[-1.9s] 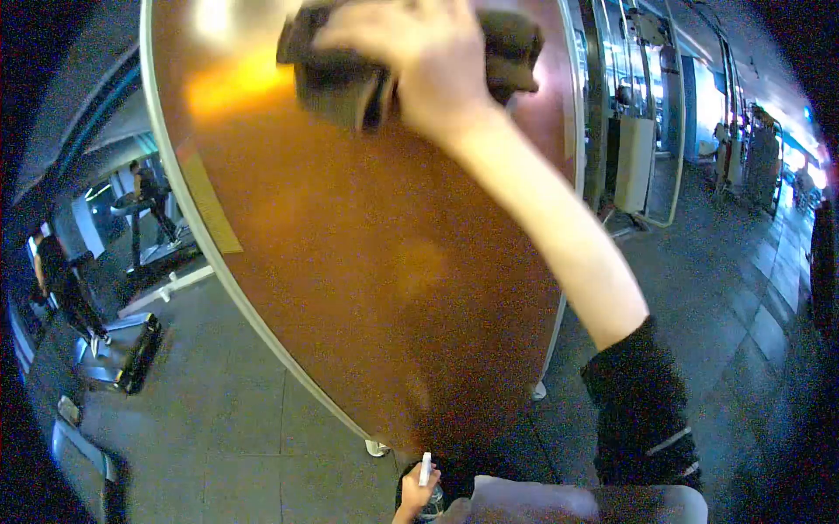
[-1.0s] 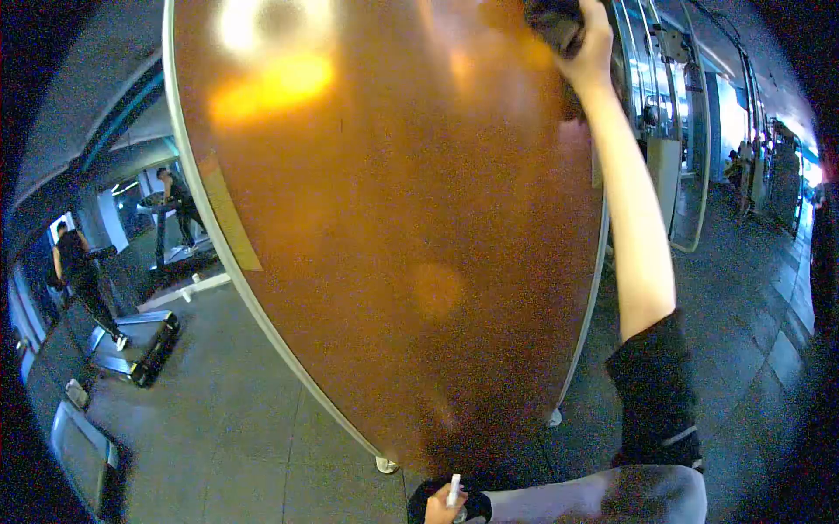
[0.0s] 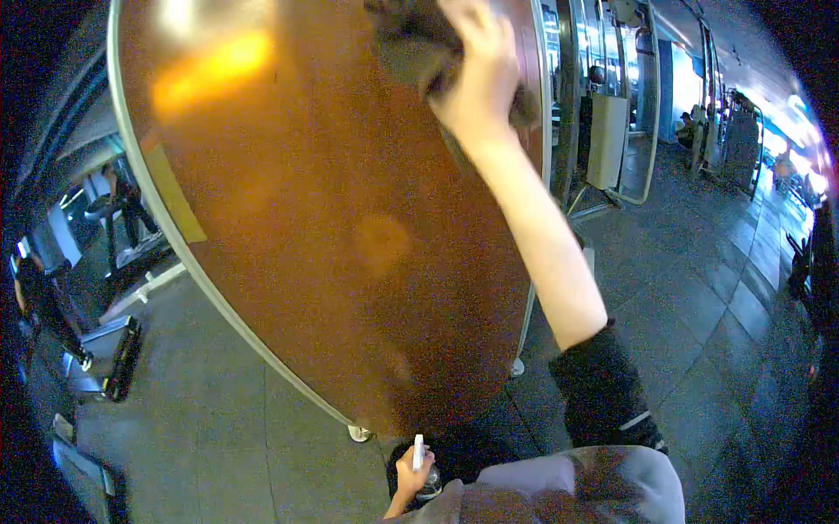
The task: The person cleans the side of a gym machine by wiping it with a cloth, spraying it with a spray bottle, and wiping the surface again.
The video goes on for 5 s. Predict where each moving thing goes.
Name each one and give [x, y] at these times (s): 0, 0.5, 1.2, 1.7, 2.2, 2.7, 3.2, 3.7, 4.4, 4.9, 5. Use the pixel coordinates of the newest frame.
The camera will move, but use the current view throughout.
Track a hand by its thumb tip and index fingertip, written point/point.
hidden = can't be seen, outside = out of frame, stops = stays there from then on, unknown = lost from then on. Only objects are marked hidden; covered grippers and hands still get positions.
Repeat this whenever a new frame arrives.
dark brown cleaning cloth: [433, 55] [485, 42] [439, 81] [536, 121] [545, 220] [493, 298] [546, 230] [554, 203] [436, 362] [391, 221] [418, 335]
right hand: [433, 58]/[444, 15] outside [454, 87]/[466, 48] [516, 112]/[535, 107] [531, 223]/[545, 211] [490, 285]/[503, 272] [539, 222]/[550, 213] [543, 199]/[553, 190] [427, 364]/[411, 357] [409, 220]/[384, 198] [418, 338]/[398, 325]

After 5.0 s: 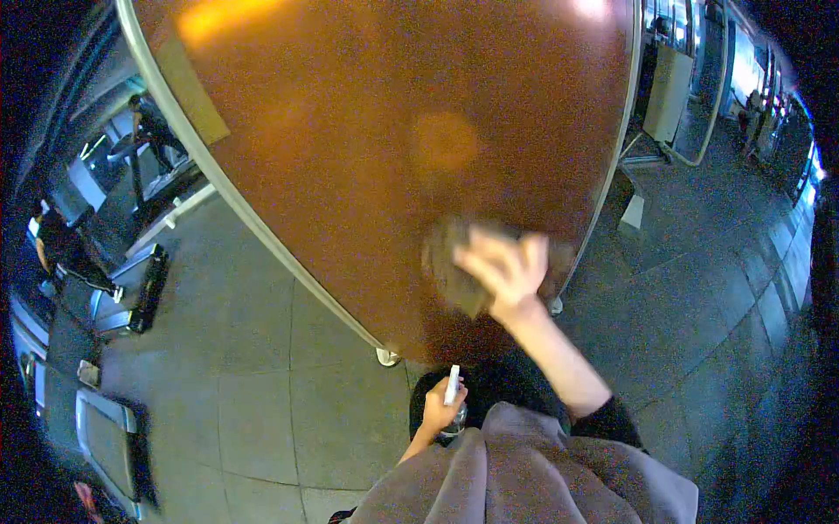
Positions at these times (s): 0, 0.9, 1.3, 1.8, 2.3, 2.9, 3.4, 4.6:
dark brown cleaning cloth: [478, 265] [472, 321] [453, 286] [624, 234] [407, 267] [545, 343] [585, 420] [441, 344]
clear spray bottle with white nozzle: [452, 406] [447, 415] [448, 416] [461, 434] [445, 485] [382, 444] [452, 404] [421, 441]
left hand: [463, 391]/[460, 381] [455, 404]/[451, 392] [456, 404]/[451, 391] [471, 424]/[466, 410] [456, 475]/[448, 462] [384, 442]/[379, 416] [460, 392]/[456, 385] [422, 437]/[420, 430]
right hand: [477, 268]/[458, 252] [468, 319]/[457, 306] [445, 292]/[445, 273] [600, 237]/[635, 214] [357, 282]/[335, 268] [526, 358]/[513, 354] [582, 423]/[586, 409] [419, 350]/[411, 344]

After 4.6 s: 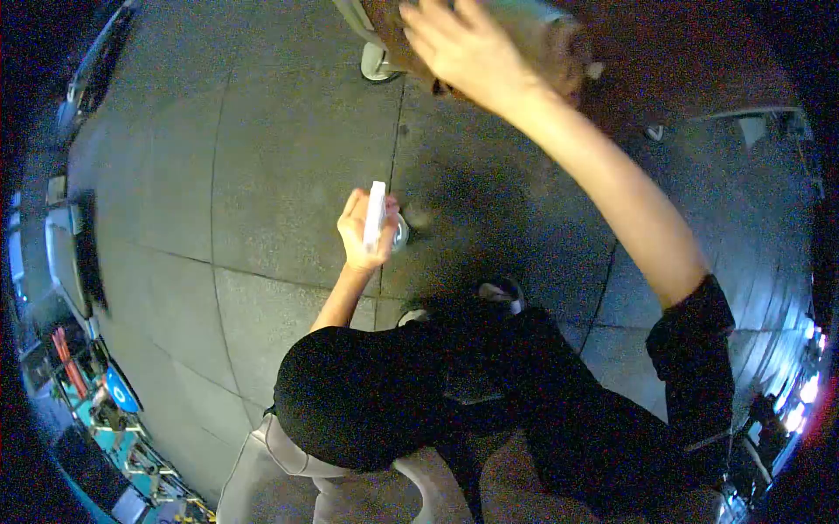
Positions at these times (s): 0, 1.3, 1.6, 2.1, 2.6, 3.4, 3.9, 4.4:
dark brown cleaning cloth: [498, 46] [546, 121] [618, 164] [557, 105] [650, 136] [619, 99] [683, 126] [644, 143]
clear spray bottle with white nozzle: [385, 225] [382, 235] [381, 237] [382, 230] [380, 228] [390, 231] [405, 231] [403, 235]
left hand: [390, 217]/[390, 203] [389, 235]/[389, 218] [384, 236]/[386, 218] [383, 231]/[387, 213] [383, 231]/[384, 213] [392, 226]/[385, 214] [414, 224]/[399, 213] [408, 221]/[399, 213]
right hand: [445, 42]/[432, 21] [499, 130]/[486, 113] [603, 158]/[586, 137] [537, 106]/[581, 96] [651, 116]/[669, 121] [597, 94]/[642, 95] [695, 112]/[700, 120] [643, 129]/[655, 140]

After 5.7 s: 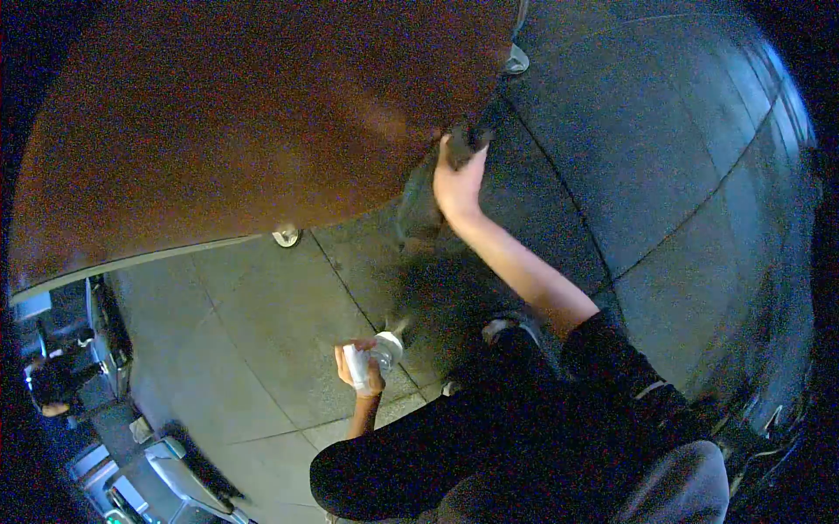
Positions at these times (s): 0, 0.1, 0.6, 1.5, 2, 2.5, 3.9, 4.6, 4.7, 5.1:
dark brown cleaning cloth: [448, 164] [476, 135] outside hidden hidden outside hidden hidden [25, 300] hidden
clear spray bottle with white nozzle: [375, 356] [374, 355] [375, 356] [367, 349] [351, 340] [355, 333] [363, 328] [362, 319] [358, 322] [265, 311]
left hand: [372, 355]/[366, 345] [374, 357]/[364, 346] [373, 354]/[368, 345] [368, 337]/[360, 333] [348, 325]/[343, 326] [352, 322]/[347, 323] [356, 315]/[356, 316] [364, 311]/[352, 309] [354, 311]/[349, 311] [274, 304]/[266, 294]
right hand: [444, 143]/[470, 128] [469, 113]/[485, 102] outside unknown

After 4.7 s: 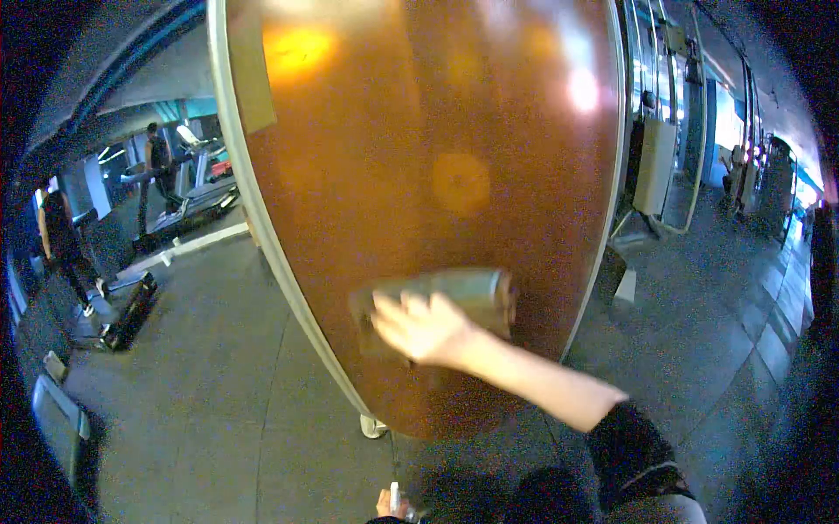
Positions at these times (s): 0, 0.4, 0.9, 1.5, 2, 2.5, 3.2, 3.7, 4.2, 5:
dark brown cleaning cloth: [435, 309] [550, 250] [575, 159] hidden hidden hidden [735, 121] hidden hidden hidden
clear spray bottle with white nozzle: [402, 504] [352, 454] [374, 403] [81, 399] hidden hidden hidden outside outside [336, 434]
left hand: [406, 495]/[399, 495] [365, 453]/[360, 446] [388, 395]/[390, 393] [230, 123]/[284, 203] unknown
right hand: [403, 331]/[391, 315] [556, 251]/[540, 239] [564, 177]/[540, 162] [707, 436]/[706, 436] [723, 439]/[718, 439] [731, 445]/[724, 446] [729, 99]/[722, 126] unknown

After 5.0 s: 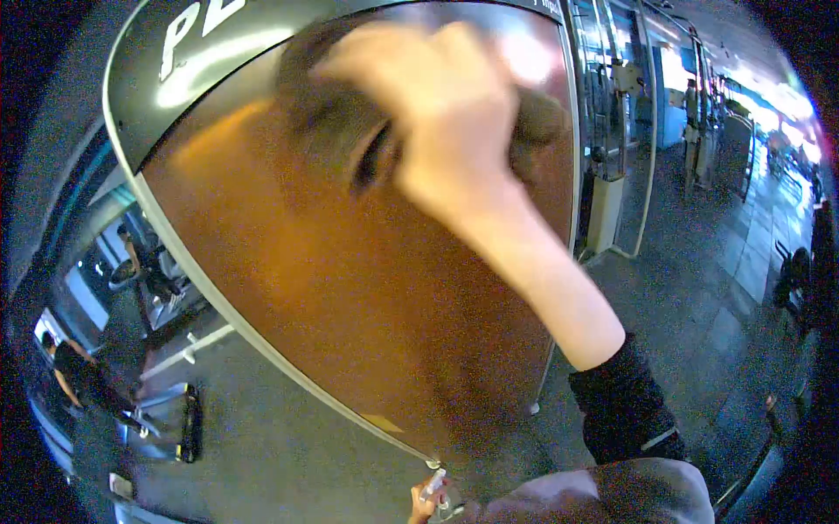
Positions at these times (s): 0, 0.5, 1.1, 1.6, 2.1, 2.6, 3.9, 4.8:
dark brown cleaning cloth: [387, 111] [378, 87] [313, 124] [263, 163] [391, 388] [413, 415] [445, 497] [339, 348]
clear spray bottle with white nozzle: [439, 495] [424, 493] [440, 485] [449, 484] [446, 494] [415, 517] [295, 412] [302, 433]
left hand: [440, 487]/[442, 478] [428, 488]/[433, 476] [450, 474]/[452, 471] [454, 481]/[458, 466] [450, 495]/[454, 481] [424, 513]/[428, 504] [296, 410]/[309, 397] [309, 435]/[318, 427]
right hand: [381, 116]/[353, 87] [366, 81]/[359, 48] [310, 115]/[295, 93] [197, 169]/[198, 160] [354, 387]/[341, 375] [411, 418]/[395, 407] [442, 493]/[451, 494] [345, 340]/[342, 328]

